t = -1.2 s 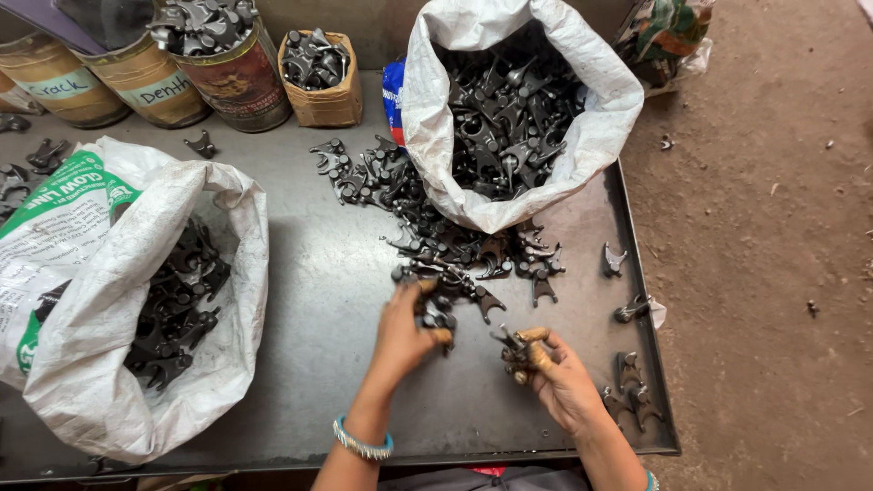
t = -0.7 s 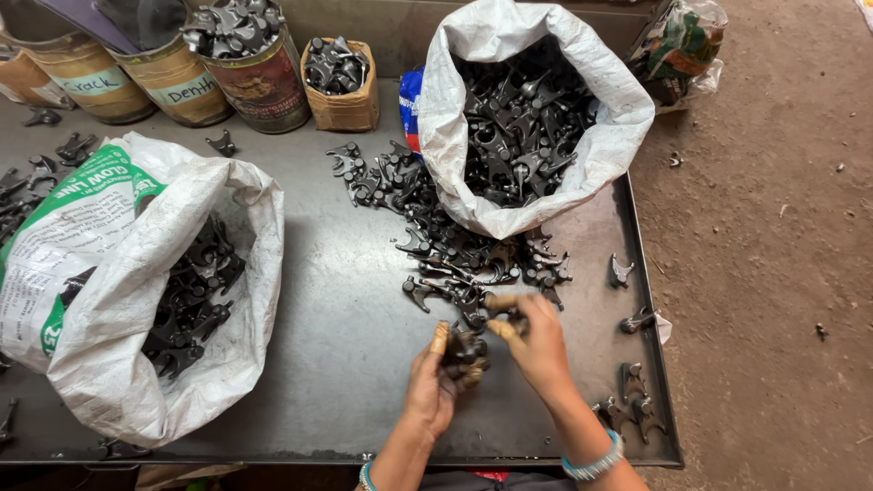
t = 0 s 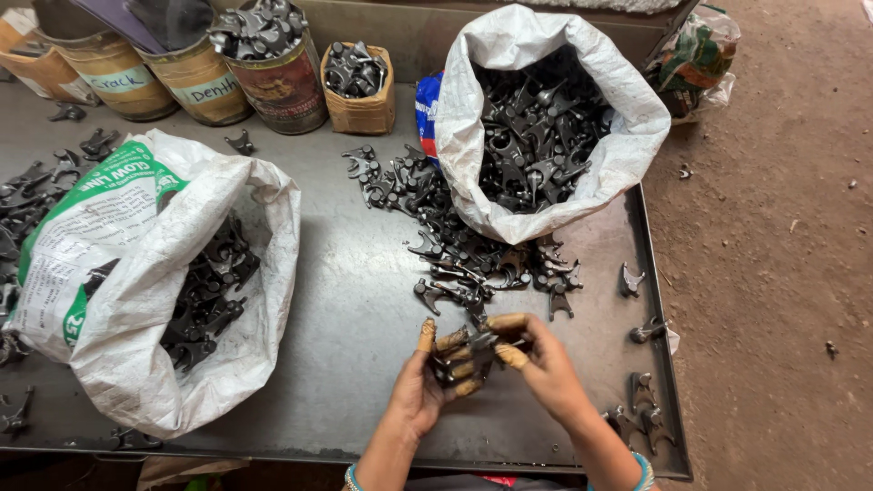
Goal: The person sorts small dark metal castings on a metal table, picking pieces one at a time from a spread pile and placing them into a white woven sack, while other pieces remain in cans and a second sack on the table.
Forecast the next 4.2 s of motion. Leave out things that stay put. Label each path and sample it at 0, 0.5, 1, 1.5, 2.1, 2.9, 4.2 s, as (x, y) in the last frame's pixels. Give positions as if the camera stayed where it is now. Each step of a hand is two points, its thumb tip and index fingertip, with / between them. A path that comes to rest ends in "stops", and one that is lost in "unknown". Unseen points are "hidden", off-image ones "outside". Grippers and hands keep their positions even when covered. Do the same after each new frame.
bunch of dark metal fork castings: (445, 366) (441, 367) (446, 375) (425, 372) (413, 363) (455, 366) (304, 247)
dark metal fork casting: (482, 341) (510, 365) hidden hidden hidden hidden hidden
grey metal fork casting: hidden (475, 337) (475, 337) (475, 337) (478, 339) (503, 331) hidden
left hand: (426, 338)/(453, 342) (446, 352)/(455, 326) (425, 331)/(458, 346) (409, 336)/(438, 343) (388, 329)/(423, 336) (430, 333)/(457, 338) (325, 253)/(322, 236)
right hand: (502, 351)/(500, 325) (517, 379)/(526, 366) (477, 332)/(498, 313) (528, 330)/(522, 323) (462, 353)/(488, 328) (473, 336)/(479, 314) (490, 359)/(472, 336)

